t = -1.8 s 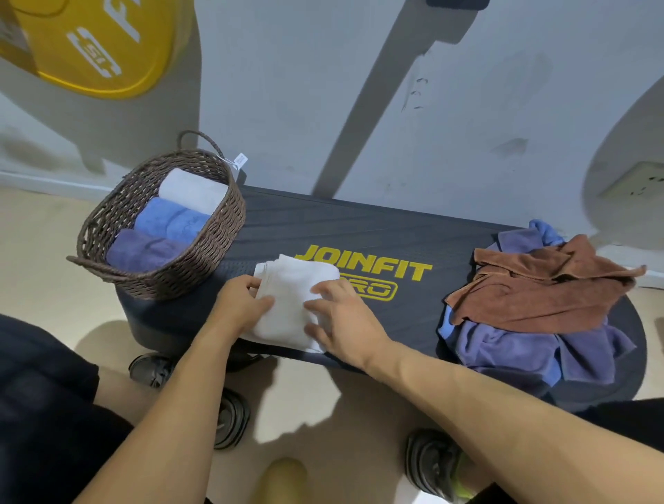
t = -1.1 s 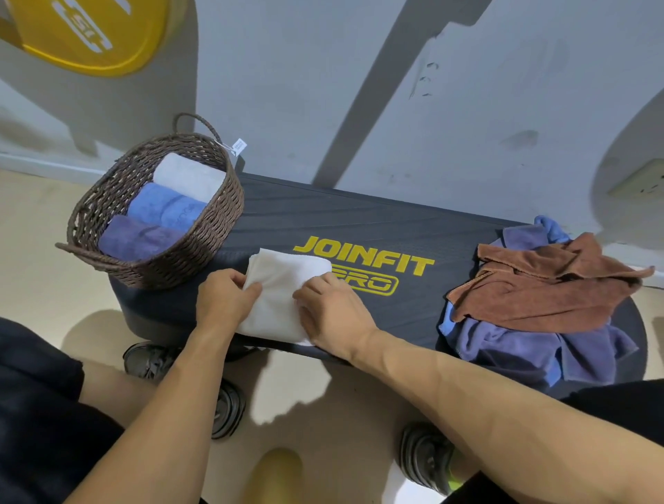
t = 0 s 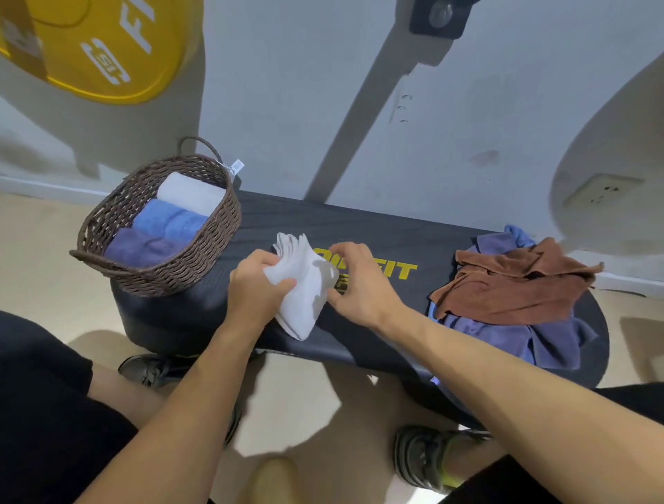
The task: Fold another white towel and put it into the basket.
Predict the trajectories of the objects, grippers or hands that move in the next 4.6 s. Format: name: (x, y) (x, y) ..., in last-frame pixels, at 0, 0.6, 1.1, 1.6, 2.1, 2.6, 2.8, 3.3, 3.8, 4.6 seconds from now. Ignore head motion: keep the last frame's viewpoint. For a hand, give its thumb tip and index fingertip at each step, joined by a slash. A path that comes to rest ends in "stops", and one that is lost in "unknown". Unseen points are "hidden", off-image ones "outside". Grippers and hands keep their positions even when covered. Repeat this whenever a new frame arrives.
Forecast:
white towel: (302, 286) (358, 330) (359, 320) (369, 324) (360, 316) (362, 311) (359, 307) (362, 306) (363, 306) (374, 302)
left hand: (289, 282)/(277, 268) (347, 283)/(350, 271) (329, 318)/(308, 314) (358, 344)/(352, 326) (335, 333)/(344, 324) (342, 314)/(334, 297) (335, 295)/(325, 290) (337, 286)/(324, 297) (340, 282)/(320, 298) (360, 275)/(355, 286)
right hand: (330, 291)/(331, 253) (389, 325)/(389, 312) (384, 290)/(396, 303) (362, 313)/(366, 303) (375, 351)/(370, 326) (376, 305)/(385, 307) (379, 294)/(393, 304) (389, 299)/(401, 304) (390, 292)/(401, 298) (401, 299)/(399, 307)

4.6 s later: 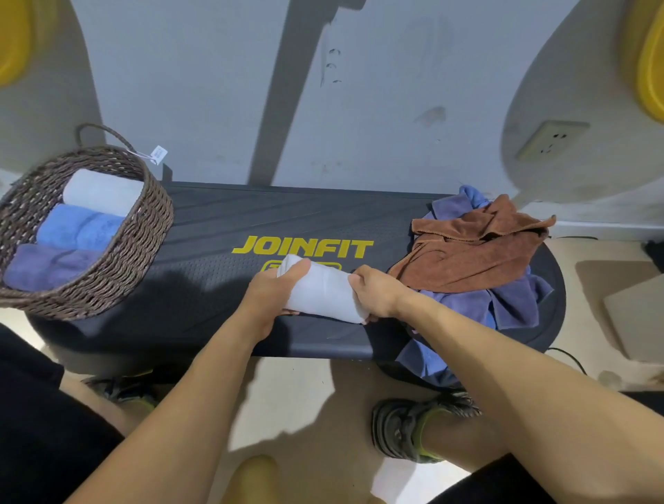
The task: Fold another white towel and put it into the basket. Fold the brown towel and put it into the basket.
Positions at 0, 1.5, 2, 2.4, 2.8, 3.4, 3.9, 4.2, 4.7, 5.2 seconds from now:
white towel: (324, 291) (48, 175) (45, 260) (25, 258) (28, 264) (31, 237) stops
brown towel: (472, 247) (472, 247) (472, 247) (472, 247) (472, 247) (472, 247) (459, 243) (453, 243) (409, 230) (276, 279)
left hand: (308, 262)/(306, 273) (21, 152)/(22, 153) (30, 235)/(37, 230) (21, 232)/(16, 214) outside/(2, 244) (266, 208)/(263, 215) (481, 284)/(460, 254) (482, 280)/(460, 251) (448, 183)/(440, 172) (283, 217)/(289, 215)
right hand: (357, 281)/(358, 288) (64, 174)/(90, 175) (60, 263)/(73, 254) (42, 275)/(51, 239) (53, 271)/(62, 238) (390, 205)/(389, 209) (496, 248)/(503, 234) (497, 243)/(508, 232) (440, 180)/(437, 177) (303, 217)/(307, 212)

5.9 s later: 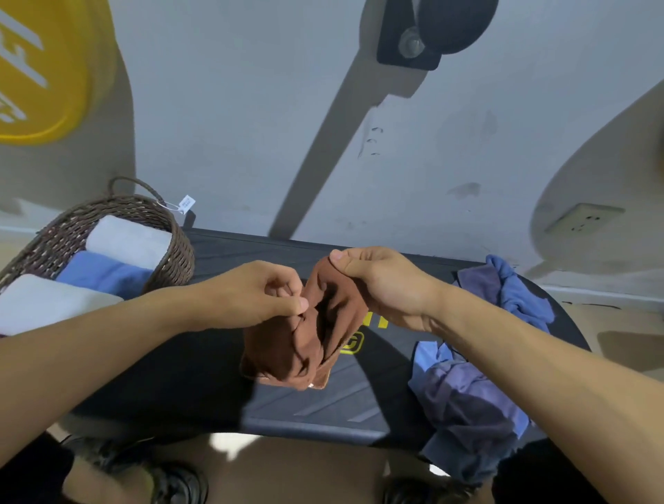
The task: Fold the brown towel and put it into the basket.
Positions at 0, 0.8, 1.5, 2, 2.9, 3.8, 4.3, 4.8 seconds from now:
brown towel: (304, 330) (322, 309) (316, 316) (319, 313) (314, 305) (326, 329) (326, 325) (319, 310)
left hand: (310, 304)/(297, 309) (290, 277)/(262, 280) (292, 299)/(271, 297) (310, 349)/(299, 341) (280, 337)/(269, 331) (283, 350)/(275, 339) (288, 318)/(292, 304) (264, 294)/(268, 284)
right hand: (330, 256)/(320, 282) (399, 245)/(393, 255) (386, 301)/(388, 303) (320, 352)/(320, 364) (315, 347)/(319, 348) (388, 332)/(399, 324) (340, 400)/(342, 371) (353, 324)/(363, 320)

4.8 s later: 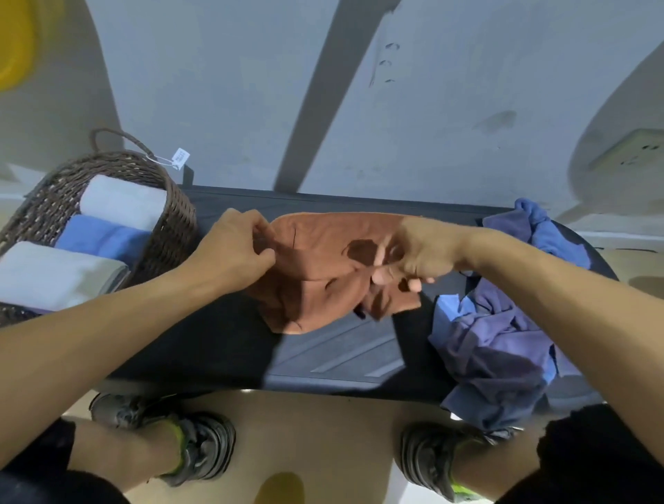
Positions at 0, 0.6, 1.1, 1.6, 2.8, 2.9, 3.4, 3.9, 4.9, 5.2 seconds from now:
brown towel: (332, 267) (338, 258) (345, 259) (344, 283) (347, 259) (347, 259) (343, 257) (346, 277) (352, 294) (345, 310)
left hand: (271, 252)/(275, 241) (314, 320)/(308, 303) (299, 282)/(297, 281) (316, 307)/(267, 323) (294, 288)/(285, 287) (298, 281)/(289, 276) (261, 225)/(273, 235) (250, 282)/(268, 283) (263, 271)/(271, 272) (269, 358)/(271, 350)
right hand: (370, 281)/(380, 276) (370, 298)/(362, 269) (389, 292)/(387, 296) (438, 317)/(443, 314) (397, 307)/(411, 301) (400, 306)/(408, 296) (424, 245)/(407, 235) (426, 321)/(428, 295) (426, 371)/(429, 354) (404, 313)/(423, 309)

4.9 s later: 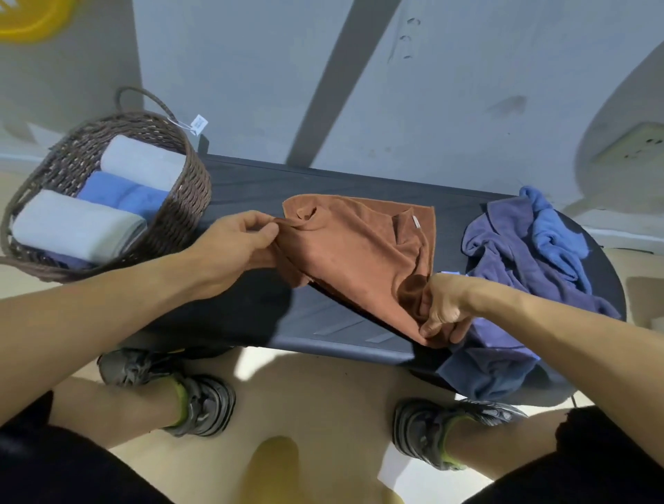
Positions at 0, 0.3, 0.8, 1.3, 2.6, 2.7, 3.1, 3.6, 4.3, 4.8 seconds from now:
brown towel: (358, 260) (350, 276) (344, 282) (345, 272) (330, 275) (326, 269) (313, 270) (309, 274) (304, 281) (301, 285)
left hand: (275, 230)/(283, 231) (275, 316)/(278, 309) (255, 340)/(251, 331) (257, 313)/(267, 309) (228, 317)/(247, 319) (239, 321)/(245, 314) (224, 316)/(220, 313) (226, 324)/(215, 331) (199, 327)/(195, 321) (269, 209)/(274, 204)
right hand: (423, 338)/(427, 325) (406, 283)/(424, 280) (296, 211)/(297, 192) (306, 186)/(308, 187) (285, 196)/(289, 192) (286, 184)/(285, 179) (277, 189)/(274, 183) (264, 190)/(268, 190) (312, 211)/(339, 211) (365, 233)/(377, 237)

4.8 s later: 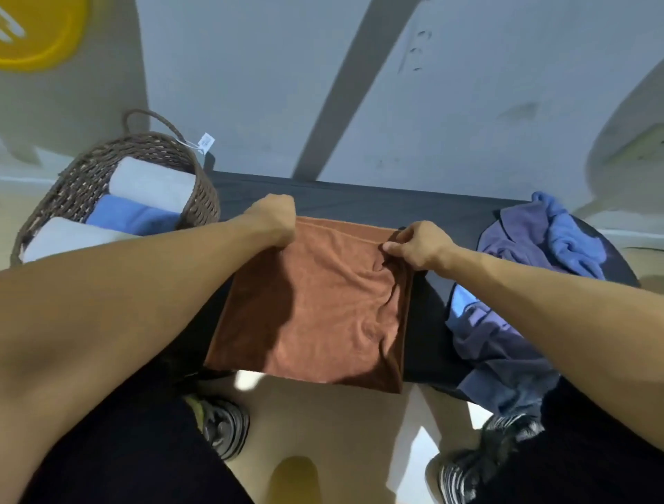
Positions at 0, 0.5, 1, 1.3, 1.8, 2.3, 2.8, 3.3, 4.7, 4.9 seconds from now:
left hand: (281, 225)/(287, 220) (286, 222)/(286, 218) (279, 208)/(278, 213) (284, 210)/(277, 210) (335, 218)/(338, 219) (391, 302)/(410, 272) (390, 304)/(409, 271) (391, 304)/(409, 270) (346, 329)/(336, 283) (318, 361)/(305, 345)
right hand: (380, 246)/(392, 249) (372, 257)/(380, 256) (404, 227)/(411, 248) (407, 224)/(423, 245) (395, 331)/(412, 345) (387, 368)/(397, 380) (388, 380)/(390, 391) (384, 385)/(381, 380) (437, 373)/(428, 393) (358, 350)/(366, 341)

